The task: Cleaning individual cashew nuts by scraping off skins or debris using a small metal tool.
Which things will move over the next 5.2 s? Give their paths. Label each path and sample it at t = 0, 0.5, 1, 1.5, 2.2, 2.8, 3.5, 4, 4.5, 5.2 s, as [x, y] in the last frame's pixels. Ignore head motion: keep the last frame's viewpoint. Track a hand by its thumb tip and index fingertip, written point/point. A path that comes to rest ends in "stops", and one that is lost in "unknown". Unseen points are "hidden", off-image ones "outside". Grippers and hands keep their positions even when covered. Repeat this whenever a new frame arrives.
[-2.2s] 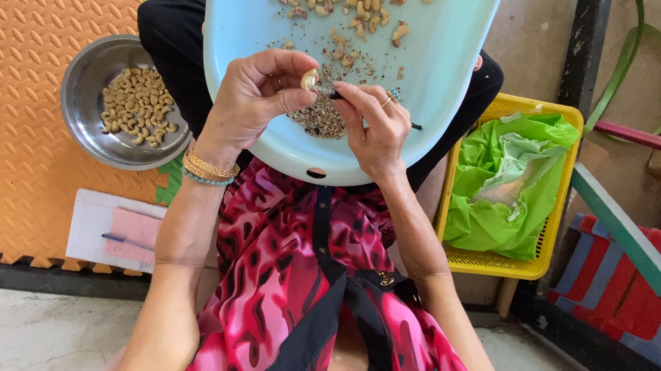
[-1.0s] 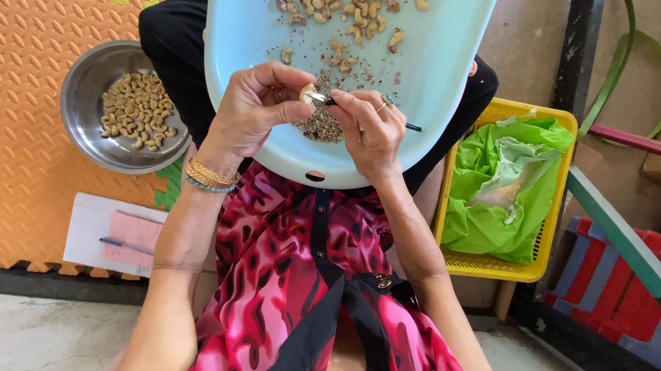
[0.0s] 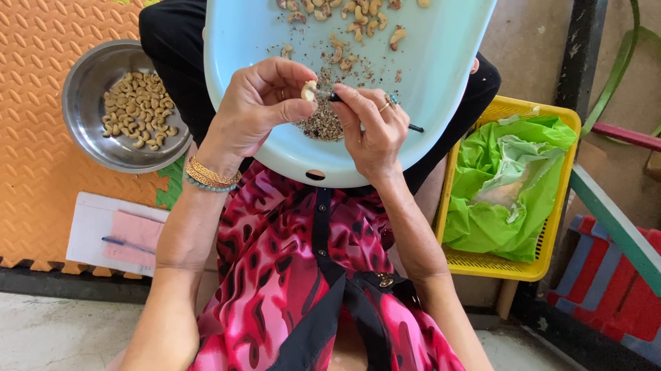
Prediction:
pale cashew nut: [309, 91] [309, 92] [306, 85] [304, 89] [305, 89] [305, 91] [305, 91] [295, 79] [215, 65] hidden
left hand: [314, 107]/[313, 81] [308, 105]/[316, 82] [313, 103]/[312, 74] [305, 99]/[313, 78] [309, 103]/[314, 78] [309, 107]/[312, 77] [310, 107]/[313, 79] [291, 85]/[303, 74] [212, 77]/[216, 49] [288, 92]/[296, 88]

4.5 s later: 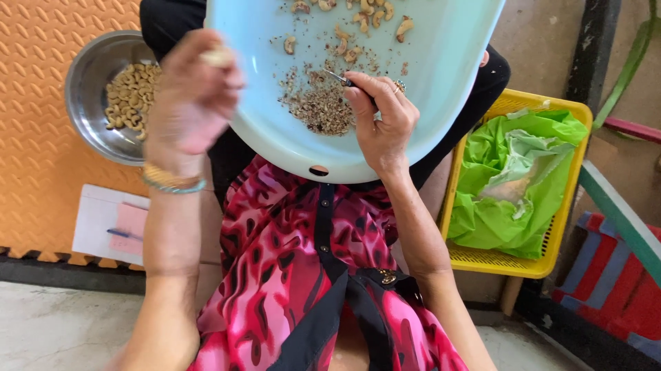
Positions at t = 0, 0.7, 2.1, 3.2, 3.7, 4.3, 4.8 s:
small black-handled knife: [366, 94] [366, 105] [365, 106] [367, 108] [365, 95] [361, 101] [363, 102]
pale cashew nut: hidden [301, 84] [305, 80] [312, 94] [303, 83] [318, 79] [339, 93]
left hand: [214, 69]/[218, 40] [292, 85]/[300, 81] [298, 85]/[306, 75] [309, 98]/[314, 94] [296, 78]/[310, 83] [307, 76]/[322, 79] [331, 94]/[339, 92]
right hand: [349, 89]/[349, 77] [337, 94]/[341, 86] [341, 95]/[345, 86] [337, 99]/[342, 87] [352, 89]/[352, 78] [344, 92]/[346, 78] [342, 93]/[344, 86]

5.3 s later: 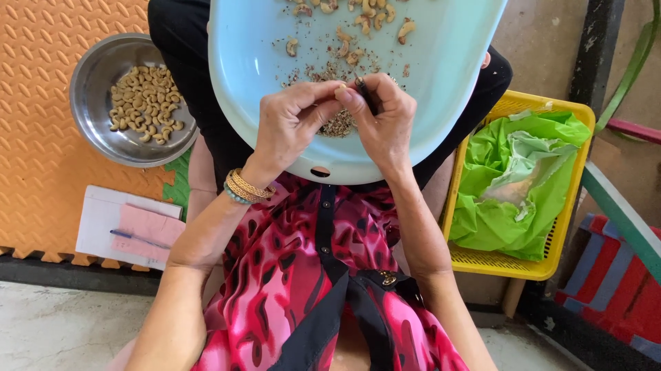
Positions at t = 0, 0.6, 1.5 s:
pale cashew nut: [342, 91] [316, 75] [330, 109]
left hand: [340, 101]/[347, 86] [317, 88]/[321, 77] [328, 115]/[333, 108]
right hand: [348, 89]/[350, 93] [342, 99]/[337, 81] [343, 92]/[338, 77]

